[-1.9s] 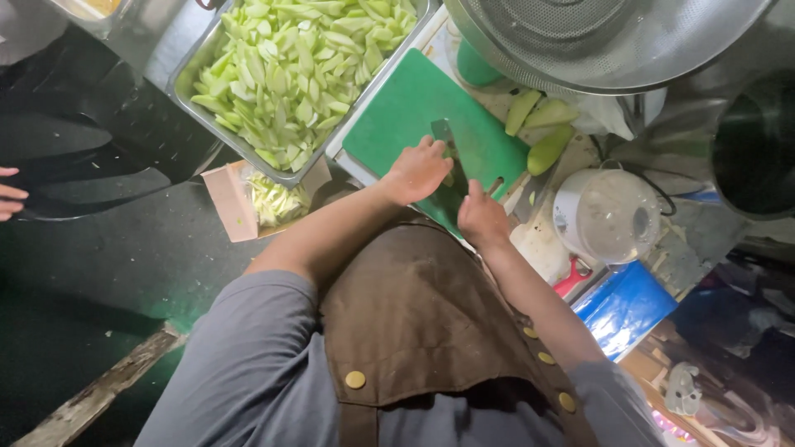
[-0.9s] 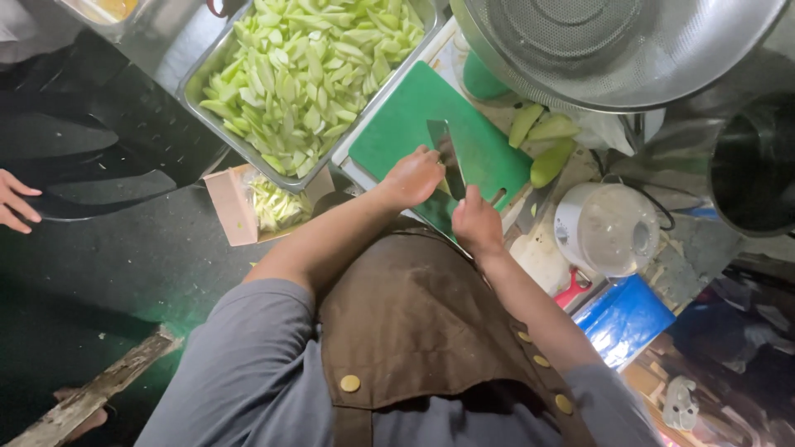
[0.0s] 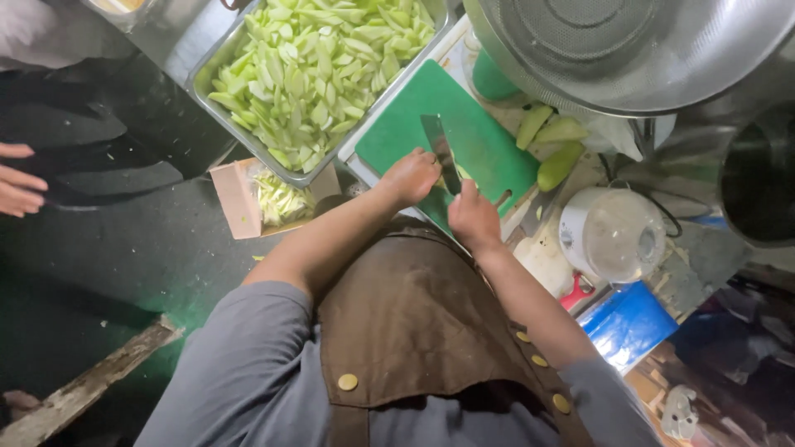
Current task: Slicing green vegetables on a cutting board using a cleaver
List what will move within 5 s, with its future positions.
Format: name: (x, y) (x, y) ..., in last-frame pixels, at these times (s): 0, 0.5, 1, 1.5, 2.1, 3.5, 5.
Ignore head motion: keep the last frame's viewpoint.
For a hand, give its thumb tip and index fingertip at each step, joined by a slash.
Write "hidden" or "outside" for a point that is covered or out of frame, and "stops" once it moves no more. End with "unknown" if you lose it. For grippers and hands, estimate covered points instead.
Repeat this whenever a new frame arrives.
cleaver with wooden handle: (442, 153) (432, 154) (426, 157) (423, 154) (463, 153) (401, 69) (484, 202)
pale green vegetable slices: (462, 171) (462, 171) (462, 171) (462, 171) (451, 160) (322, 21) hidden
single green vegetable slice: hidden (485, 155) (485, 155) (485, 155) (485, 155) (485, 155) (468, 175)
left hand: (434, 176)/(432, 177) (423, 177)/(424, 177) (416, 178)/(421, 177) (416, 181)/(419, 181) (426, 184)/(426, 169) (334, 42)/(349, 30) (355, 107)/(373, 99)
right hand: (455, 193)/(460, 187) (451, 195)/(456, 192) (447, 196)/(453, 192) (445, 194)/(450, 188) (476, 198)/(480, 186) (408, 120)/(406, 119) (468, 236)/(474, 239)

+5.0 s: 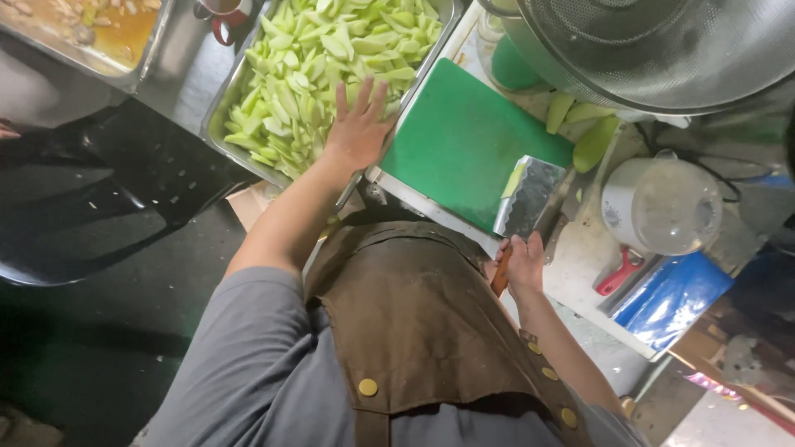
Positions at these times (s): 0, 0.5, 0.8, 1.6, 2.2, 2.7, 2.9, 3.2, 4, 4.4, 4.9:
cleaver with wooden handle: (528, 199) (530, 197) (464, 149) (534, 196) (576, 220) (568, 209) (567, 208) (561, 210) (493, 177) (472, 155) (459, 140)
single green vegetable slice: (513, 180) (511, 170) (438, 130) hidden hidden hidden hidden hidden hidden hidden hidden
peeled green vegetable wedge: (559, 110) (559, 110) (559, 110) hidden hidden hidden hidden hidden hidden (441, 157) (454, 147)
left hand: (382, 130)/(398, 116) (383, 122)/(399, 93) (398, 155)/(398, 124) (410, 94)/(427, 68) (594, 175)/(622, 164) (579, 119)/(587, 99) (587, 119)/(582, 108) (526, 148)/(514, 148) (457, 164)/(456, 164) (437, 163)/(430, 158) (449, 162)/(447, 162)
right hand: (517, 237)/(523, 239) (516, 235)/(524, 233) (464, 188)/(457, 189) (530, 237)/(528, 243) (556, 258)/(552, 261) (552, 259)/(553, 265) (563, 286)/(568, 289) (561, 281)/(571, 281) (502, 215)/(512, 202) (491, 196)/(497, 190) (478, 180)/(484, 176)

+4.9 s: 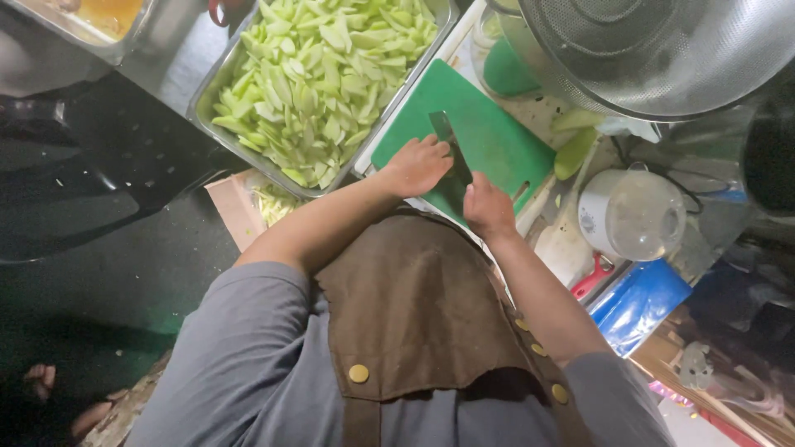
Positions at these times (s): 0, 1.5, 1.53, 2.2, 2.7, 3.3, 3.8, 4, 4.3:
cleaver with wooden handle: (452, 148) (437, 150) (436, 151) (430, 149) (426, 149) (493, 169) (451, 143) (396, 81) (349, 40)
peeled green vegetable wedge: (448, 154) (435, 160) (434, 162) hidden hidden hidden hidden hidden hidden
pale green vegetable slices: hidden (453, 161) (453, 161) (453, 161) (453, 161) (453, 161) (444, 135) (386, 84) hidden
left hand: (442, 167)/(441, 168) (430, 173)/(424, 174) (430, 173)/(424, 174) (424, 173)/(416, 174) (416, 173)/(410, 174) (438, 191)/(442, 133) (429, 148)/(437, 138) (361, 96)/(373, 83) (340, 91)/(329, 53)
right hand: (469, 187)/(473, 183) (453, 190)/(461, 190) (452, 190)/(459, 190) (445, 189)/(453, 191) (442, 190)/(449, 188) (493, 206)/(494, 212) (450, 180)/(448, 173) (412, 129)/(415, 137) (399, 102)/(384, 70)

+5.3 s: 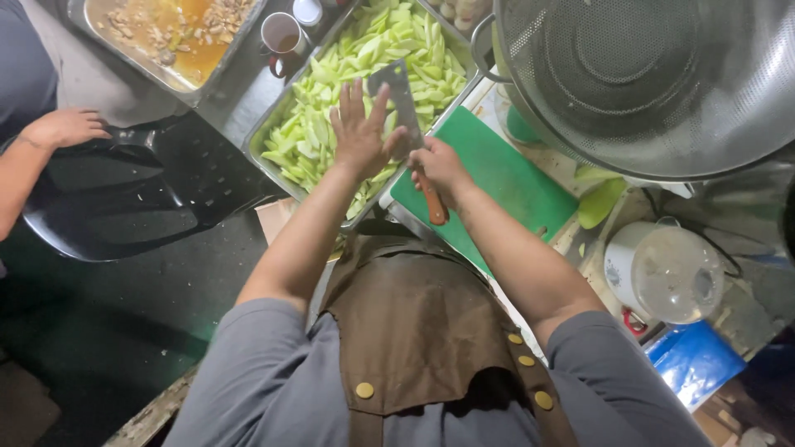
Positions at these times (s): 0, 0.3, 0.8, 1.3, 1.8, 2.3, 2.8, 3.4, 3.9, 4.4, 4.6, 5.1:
cleaver with wooden handle: (397, 109) (430, 150) (576, 291) (572, 301) (555, 248) (487, 205) (474, 190) (463, 182) (460, 184) (452, 187) (450, 187) (443, 194)
peeled green vegetable wedge: (600, 202) (600, 202) (600, 202) (539, 203) (479, 204) (470, 202) (466, 200) (460, 191) (454, 191) hidden hidden hidden
left hand: (403, 123)/(381, 84) (367, 94)/(344, 71) (579, 227)/(583, 208) (602, 194)/(620, 169) (467, 218)/(481, 196) (448, 208)/(461, 202) (453, 197)/(461, 201) (453, 202)/(451, 203) (447, 205)/(446, 204) (445, 206)/(443, 205) (442, 206)/(439, 207) (442, 207)/(437, 210)
right hand: (413, 159)/(407, 151) (447, 206)/(451, 187) (565, 333)/(564, 337) (560, 339)/(564, 336) (557, 291)/(564, 294) (505, 248)/(507, 230) (490, 230)/(491, 221) (478, 221)/(483, 218) (473, 224)/(478, 220) (468, 226)/(473, 223) (466, 227)/(472, 224) (462, 228)/(467, 226)

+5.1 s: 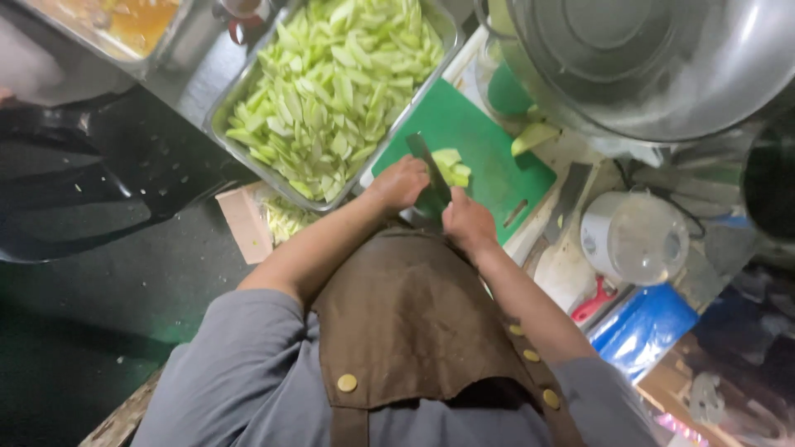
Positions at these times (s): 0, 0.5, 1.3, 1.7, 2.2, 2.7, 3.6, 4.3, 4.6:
cleaver with wooden handle: (430, 168) (434, 162) (423, 176) (424, 173) (490, 179) (501, 191) (415, 161) (525, 223) (520, 217)
pale green vegetable slices: (452, 166) (452, 166) (452, 166) (452, 166) (433, 153) (358, 74) hidden hidden hidden
left hand: (428, 182)/(422, 185) (421, 183)/(416, 184) (413, 185)/(410, 186) (411, 184)/(408, 188) (458, 192)/(476, 179) (377, 112)/(389, 95) (425, 133)/(419, 85) (494, 189)/(502, 185) (495, 172)/(492, 175)
right hand: (450, 202)/(454, 200) (450, 204)/(454, 200) (444, 211)/(450, 207) (446, 213)/(451, 207) (498, 220)/(503, 209) (504, 228)/(509, 229) (435, 198)/(444, 185) (520, 259)/(515, 268) (513, 249)/(509, 258)

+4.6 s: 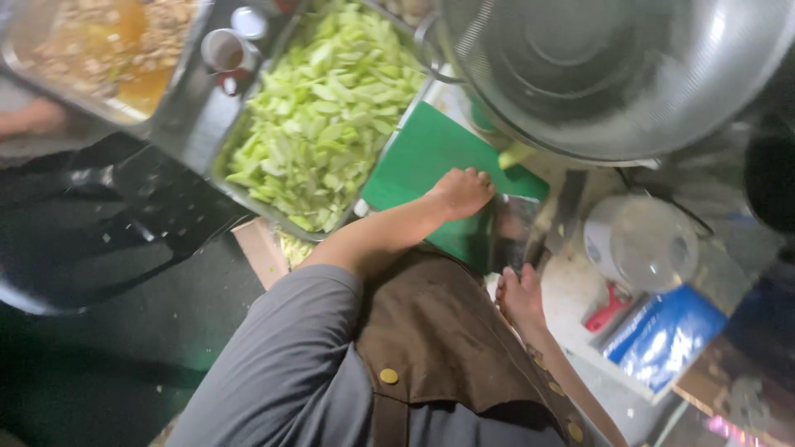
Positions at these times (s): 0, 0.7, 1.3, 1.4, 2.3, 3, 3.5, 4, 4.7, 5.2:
cleaver with wooden handle: (512, 233) (512, 233) (511, 246) (508, 233) (477, 216) (458, 186) (450, 185) (445, 183) (439, 178) (434, 183)
peeled green vegetable wedge: (515, 154) (516, 156) (472, 173) (446, 188) (441, 217) (449, 200) (445, 187) (441, 188) (436, 190) (430, 194)
left hand: (482, 191)/(480, 194) (498, 186)/(507, 157) (465, 170)/(463, 168) (435, 174)/(436, 185) (425, 235)/(431, 213) (438, 196)/(447, 201) (435, 196)/(440, 201) (431, 199)/(436, 200) (429, 205)/(429, 205) (424, 209)/(423, 209)
right hand: (508, 267)/(505, 276) (510, 271)/(513, 279) (510, 278)/(513, 290) (508, 268)/(513, 278) (487, 255)/(494, 259) (470, 225)/(478, 226) (466, 224)/(472, 223) (461, 223)/(467, 223) (452, 219)/(460, 220) (448, 224)/(456, 225)

